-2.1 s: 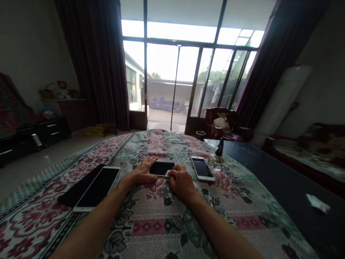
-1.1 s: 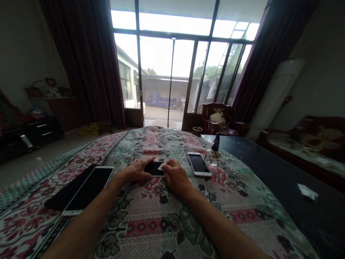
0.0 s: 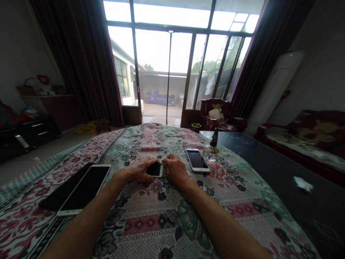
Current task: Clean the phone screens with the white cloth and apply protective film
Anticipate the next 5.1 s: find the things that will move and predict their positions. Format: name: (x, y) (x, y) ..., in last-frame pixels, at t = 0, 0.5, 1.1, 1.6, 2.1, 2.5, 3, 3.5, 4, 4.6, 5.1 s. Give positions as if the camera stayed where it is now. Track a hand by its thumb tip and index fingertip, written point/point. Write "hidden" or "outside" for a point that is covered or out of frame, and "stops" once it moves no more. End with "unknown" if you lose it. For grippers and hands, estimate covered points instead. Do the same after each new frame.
white smartphone: (151, 168) (147, 167) (141, 155) (141, 157) (143, 159) (143, 160) (144, 158) (145, 164) (146, 156) (145, 165) (147, 167)
white cleaning cloth: (161, 161) (160, 160) (162, 150) (154, 152) (157, 153) (158, 153) (155, 150) (157, 148) (162, 148) (163, 154) (159, 160)
left hand: (152, 178)/(159, 161) (150, 175)/(159, 160) (144, 162)/(148, 146) (146, 163)/(152, 147) (146, 166)/(153, 149) (146, 166)/(153, 151) (146, 161)/(153, 148) (147, 159)/(154, 149) (153, 160)/(156, 147) (153, 164)/(148, 157) unknown
right hand: (167, 164)/(161, 163) (166, 161)/(159, 161) (165, 152)/(160, 150) (158, 155)/(153, 154) (160, 156)/(154, 155) (160, 156)/(155, 155) (160, 151)/(154, 150) (161, 150)/(154, 148) (167, 149)/(161, 148) (165, 155)/(161, 155) (163, 161)/(158, 162)

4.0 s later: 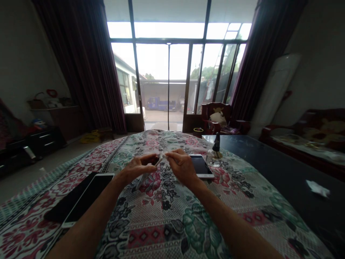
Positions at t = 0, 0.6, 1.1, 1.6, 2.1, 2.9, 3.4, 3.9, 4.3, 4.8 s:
white smartphone: (149, 163) (148, 173) (150, 175) (152, 177) (156, 180) (154, 175) (150, 168) stops
white cleaning cloth: (164, 155) (166, 161) (162, 168) (157, 174) (161, 171) (166, 166) (164, 165) (161, 164) (159, 164) (158, 165)
left hand: (156, 167)/(159, 154) (157, 172)/(151, 165) unknown
right hand: (169, 156)/(163, 155) (168, 162)/(163, 162) (166, 168)/(161, 169) (163, 173)/(158, 175) (171, 162)/(168, 162) (169, 165)/(166, 165) (166, 165)/(163, 166) (163, 166)/(160, 168) stops

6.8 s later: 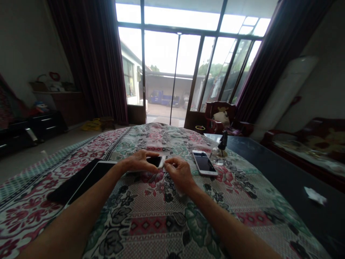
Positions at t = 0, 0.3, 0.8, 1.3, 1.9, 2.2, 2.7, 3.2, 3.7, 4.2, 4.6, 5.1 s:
white smartphone: (151, 162) (152, 164) (156, 165) (160, 164) (163, 160) (166, 158) (204, 161) stops
left hand: (155, 170)/(161, 155) (156, 174)/(161, 161) (144, 163)/(150, 157) (153, 161)/(156, 156) (159, 160)/(160, 154) (161, 158)/(162, 152) (197, 161)/(199, 157) (201, 164)/(201, 162) (202, 168)/(203, 166) (202, 169)/(206, 166) (203, 169)/(206, 166) (188, 157)/(188, 147)
right hand: (167, 164)/(164, 165) (170, 162)/(172, 173) (170, 166)/(167, 162) (174, 163)/(168, 164) (169, 170)/(168, 158) (172, 169)/(171, 156) (214, 173)/(211, 161) (217, 176)/(214, 166) (217, 175)/(215, 168) (217, 174)/(214, 168) (217, 174)/(214, 168) (214, 177)/(215, 183)

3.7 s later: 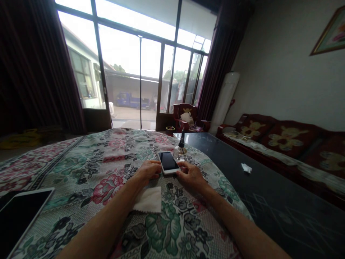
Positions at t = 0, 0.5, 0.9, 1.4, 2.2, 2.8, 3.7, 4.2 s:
white cleaning cloth: (149, 199) (149, 199) (149, 199) (149, 199) (142, 198) (126, 202) (127, 203) (123, 208)
larger white smartphone: (19, 217) (19, 217) (19, 217) (19, 217) (32, 215) (37, 216) (118, 188) (117, 188)
left hand: (163, 168)/(165, 166) (164, 169)/(168, 165) (164, 169)/(168, 166) (148, 161)/(149, 150) (24, 243)/outside (24, 237)/outside (109, 206)/(107, 183) (107, 211)/(102, 182)
right hand: (178, 172)/(176, 166) (178, 171)/(176, 165) (178, 170)/(176, 165) (174, 175)/(175, 180) (153, 186)/(151, 187) (126, 203)/(125, 194) (132, 199)/(129, 192) (128, 212)/(121, 212)

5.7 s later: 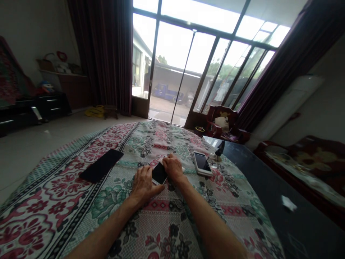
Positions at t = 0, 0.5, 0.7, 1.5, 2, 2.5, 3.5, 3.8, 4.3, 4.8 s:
white cleaning cloth: (163, 161) (165, 159) (165, 159) (165, 161) (161, 165) (163, 160) (165, 163) (163, 166) (167, 156) (168, 156)
larger white smartphone: (160, 173) (160, 172) (161, 172) (160, 172) (160, 172) (161, 169) (164, 164) stops
left hand: (161, 185)/(156, 171) (160, 184)/(156, 171) (161, 184)/(155, 171) (161, 185)/(154, 171) (160, 184)/(154, 172) (165, 181)/(154, 170) (169, 176)/(157, 166) (167, 176)/(158, 163) (164, 176)/(159, 165) (157, 176)/(160, 168)
right hand: (163, 161)/(163, 165) (165, 159)/(165, 164) (164, 157)/(164, 161) (165, 159)/(166, 163) (162, 166)/(163, 169) (164, 161)/(165, 165) (166, 163)/(166, 167) (166, 168)/(163, 167) (168, 157)/(166, 156) (169, 158)/(167, 156)

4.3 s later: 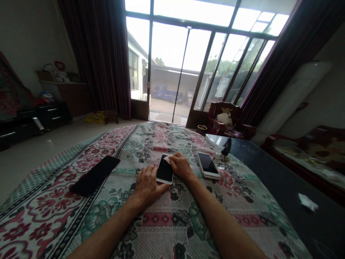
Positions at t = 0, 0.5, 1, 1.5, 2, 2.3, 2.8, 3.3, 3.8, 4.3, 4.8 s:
white cleaning cloth: (168, 159) (169, 159) (167, 160) (167, 157) (166, 176) (167, 162) (162, 168) (163, 162) (161, 169) (160, 165) (162, 178)
left hand: (166, 183)/(160, 170) (158, 183)/(161, 173) (161, 154)/(164, 155) stops
right hand: (169, 160)/(167, 159) (170, 161)/(168, 159) (169, 162)/(166, 160) (169, 158)/(167, 161) (169, 178)/(170, 185) (169, 164)/(170, 169) (164, 170)/(165, 174) (164, 164)/(164, 167) (163, 171)/(162, 175) (162, 166)/(162, 170) (165, 180)/(164, 183)

